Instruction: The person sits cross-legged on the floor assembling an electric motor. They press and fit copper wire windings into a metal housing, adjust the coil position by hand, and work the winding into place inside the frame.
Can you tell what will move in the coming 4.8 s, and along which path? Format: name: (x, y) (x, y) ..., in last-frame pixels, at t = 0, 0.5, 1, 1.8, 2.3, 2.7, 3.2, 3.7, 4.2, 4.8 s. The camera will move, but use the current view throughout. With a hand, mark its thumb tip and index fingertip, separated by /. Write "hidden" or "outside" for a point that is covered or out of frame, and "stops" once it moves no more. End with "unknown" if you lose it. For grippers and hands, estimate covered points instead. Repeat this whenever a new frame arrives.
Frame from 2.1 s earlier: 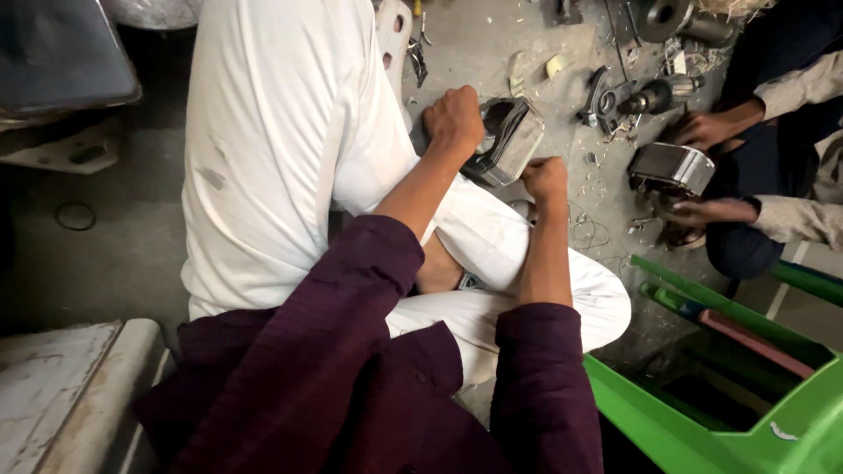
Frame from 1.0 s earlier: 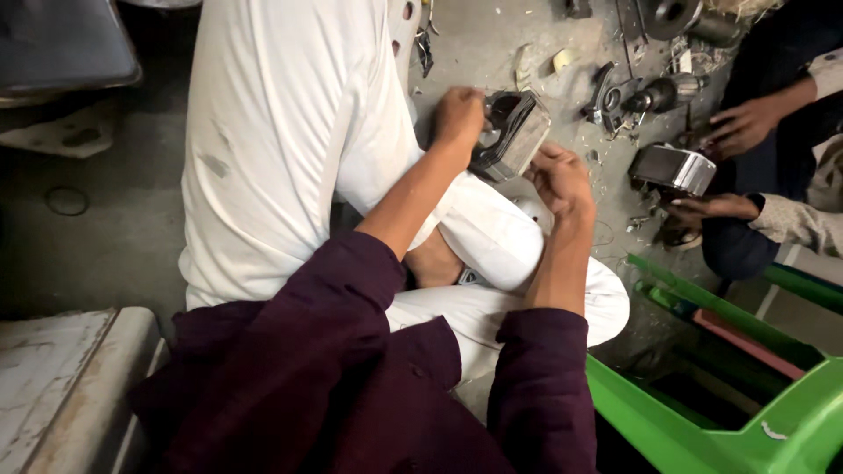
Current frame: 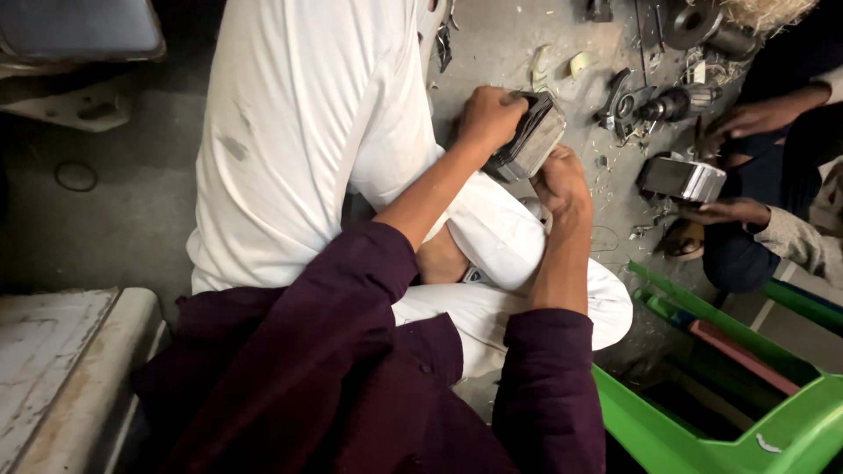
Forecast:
metal motor stator housing with copper windings: (528, 136) (526, 137) (525, 134) (493, 125) (493, 120) (497, 126) (496, 124) (509, 66) (488, 63) (490, 72)
left hand: (525, 100)/(516, 110) (493, 120)/(487, 115) (495, 116)/(486, 109) (496, 83)/(487, 84) (503, 73)/(503, 75) (485, 92)/(480, 89) (510, 82)/(501, 91) (525, 22)/(518, 14) (477, 24)/(478, 23) (475, 57)/(477, 44)
right hand: (526, 150)/(522, 138) (532, 160)/(526, 159) (546, 163)/(547, 171) (524, 129)/(523, 121) (504, 132)/(496, 119) (556, 161)/(559, 166) (520, 134)/(520, 129) (527, 82)/(526, 68) (488, 73)/(479, 63) (497, 102)/(495, 101)

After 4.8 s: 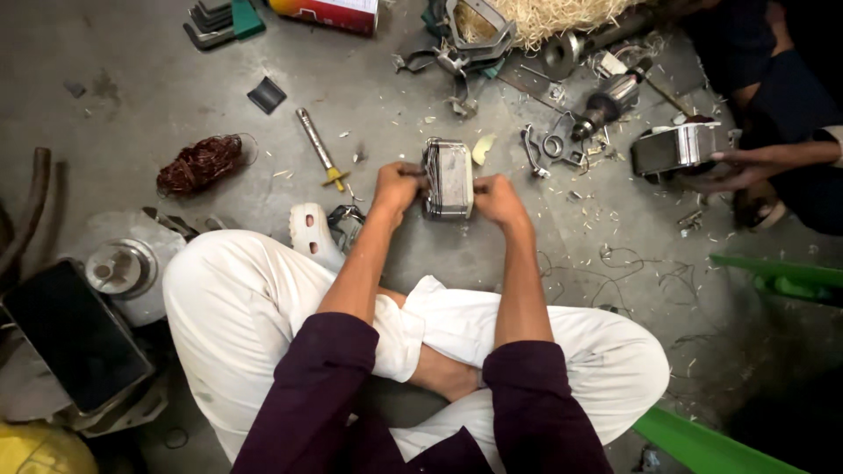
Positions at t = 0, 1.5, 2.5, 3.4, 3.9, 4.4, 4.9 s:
metal motor stator housing with copper windings: (448, 179) (442, 198) (444, 202) stops
left hand: (426, 180)/(424, 170) (417, 188)/(415, 177) (417, 199)/(416, 191) (410, 182)/(415, 181) (418, 170)/(423, 179) (413, 185)/(401, 182) (417, 172)/(426, 181)
right hand: (470, 195)/(470, 193) (467, 183)/(467, 165) (506, 189)/(512, 185) (603, 170)/(611, 184) (479, 188)/(477, 177) (514, 187)/(518, 185) (478, 181)/(479, 171)

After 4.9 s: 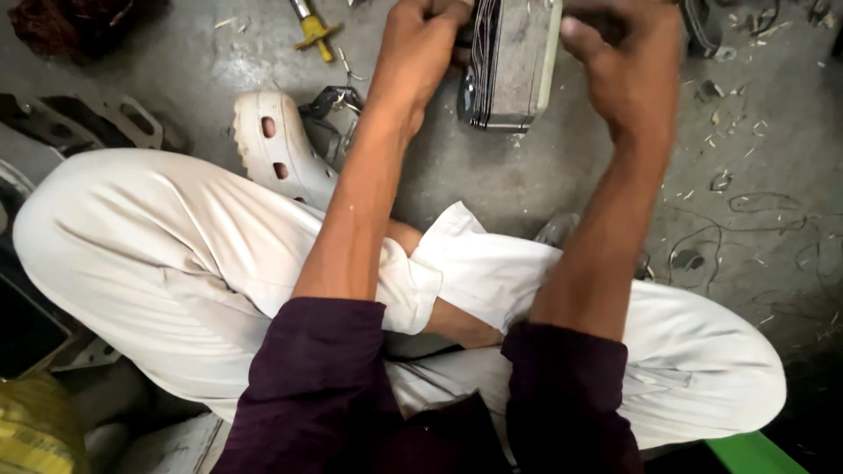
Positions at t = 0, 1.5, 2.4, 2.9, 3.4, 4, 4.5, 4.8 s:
metal motor stator housing with copper windings: (510, 62) (489, 47) (529, 11) (534, 15) (508, 24) outside outside (491, 4)
left hand: (465, 3)/(477, 20) (446, 42)/(453, 16) (485, 11)/outside outside outside outside outside outside
right hand: (566, 28)/(571, 8) (607, 13)/(614, 17) (526, 33)/(530, 14) (595, 3)/outside (549, 18)/(547, 9) (529, 26)/(538, 20) (538, 1)/outside outside

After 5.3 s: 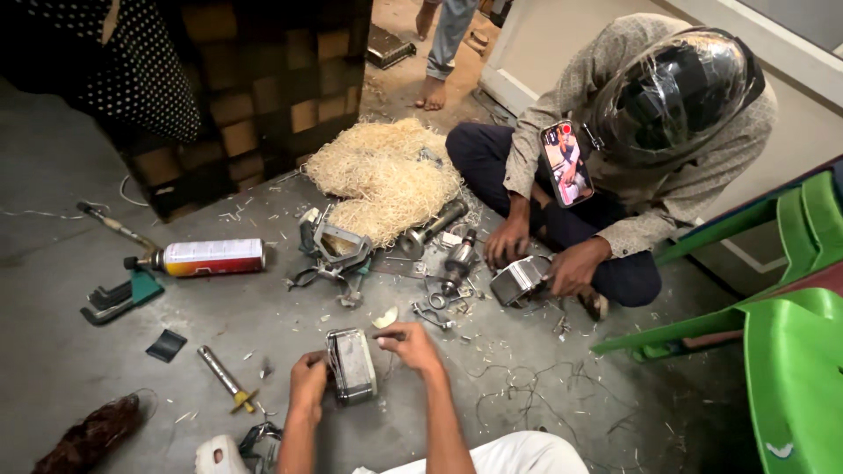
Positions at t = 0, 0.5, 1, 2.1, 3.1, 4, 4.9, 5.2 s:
metal motor stator housing with copper windings: (352, 365) (359, 363) (368, 359) (374, 356) (371, 354) (371, 359) (361, 364) (360, 365)
left hand: (328, 356)/(330, 350) (328, 343)/(331, 338) (341, 359)/(332, 358) (349, 353)/(349, 356) (345, 367)/(334, 364) (347, 359)/(344, 359) (339, 379)/(334, 375) (336, 372)/(327, 365)
right hand: (380, 343)/(378, 336) (379, 354)/(374, 351) (411, 347)/(410, 343) (392, 355)/(384, 353) (412, 355)/(410, 354) (380, 360)/(377, 333) (377, 363)/(367, 358) (432, 329)/(438, 333)

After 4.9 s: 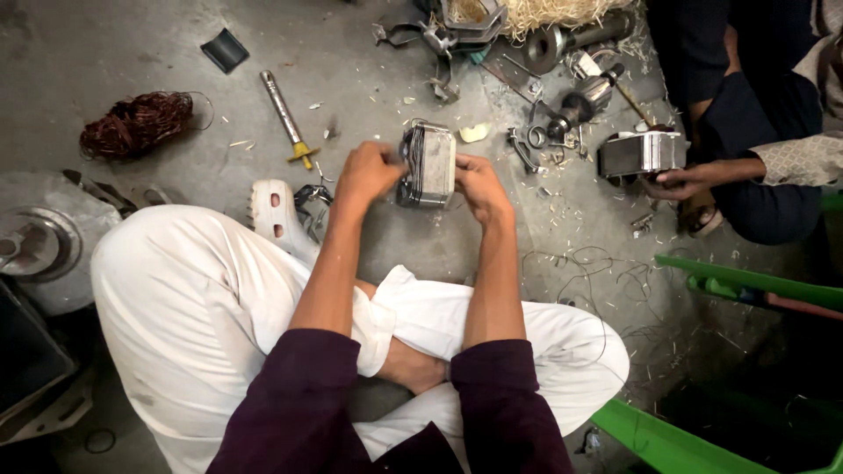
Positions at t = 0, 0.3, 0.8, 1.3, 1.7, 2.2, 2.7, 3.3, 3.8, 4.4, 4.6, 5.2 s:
metal motor stator housing with copper windings: (428, 165) (428, 165) (430, 164) (429, 165) (427, 164) (438, 165) (455, 160) (470, 154) (473, 152) (475, 155) (467, 157) (364, 196)
left hand: (402, 169)/(397, 163) (402, 161)/(393, 150) (408, 135)/(409, 137) (407, 136)/(407, 138) (399, 168)/(394, 159) (411, 158)/(406, 148) (413, 121)/(416, 130) (445, 138)/(436, 134) (433, 131)/(423, 133) (440, 129)/(432, 128) (440, 131)/(432, 125) (349, 125)/(354, 147)
right hand: (443, 170)/(435, 161) (510, 161)/(514, 168) (463, 155)/(463, 150) (451, 165)/(441, 156) (466, 175)/(458, 167) (484, 174)/(488, 174) (467, 155)/(469, 138) (481, 169)/(474, 163) (592, 149)/(616, 133) (502, 144)/(500, 131) (474, 154)/(474, 145) (408, 189)/(409, 173)

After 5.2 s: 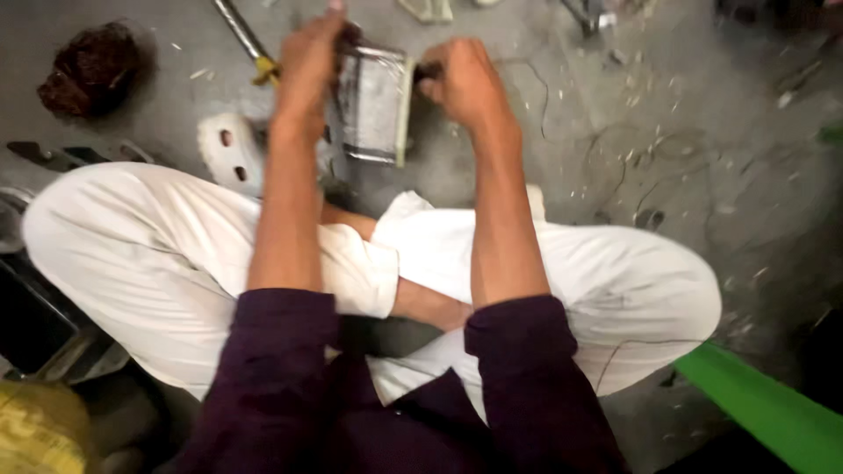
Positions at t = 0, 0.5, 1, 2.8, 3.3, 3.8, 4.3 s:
metal motor stator housing with copper windings: (374, 105) (349, 96) (341, 99) (474, 131) (470, 122) (450, 113) (461, 104)
left hand: (332, 14)/(353, 43) (369, 120)/(302, 45) (346, 103)/(291, 39) (442, 117)/(450, 99) (448, 124)/(450, 110) (440, 120)/(440, 112) (429, 97)/(426, 91)
right hand: (425, 85)/(424, 63) (422, 51)/(431, 48) (417, 72)/(414, 53) unknown

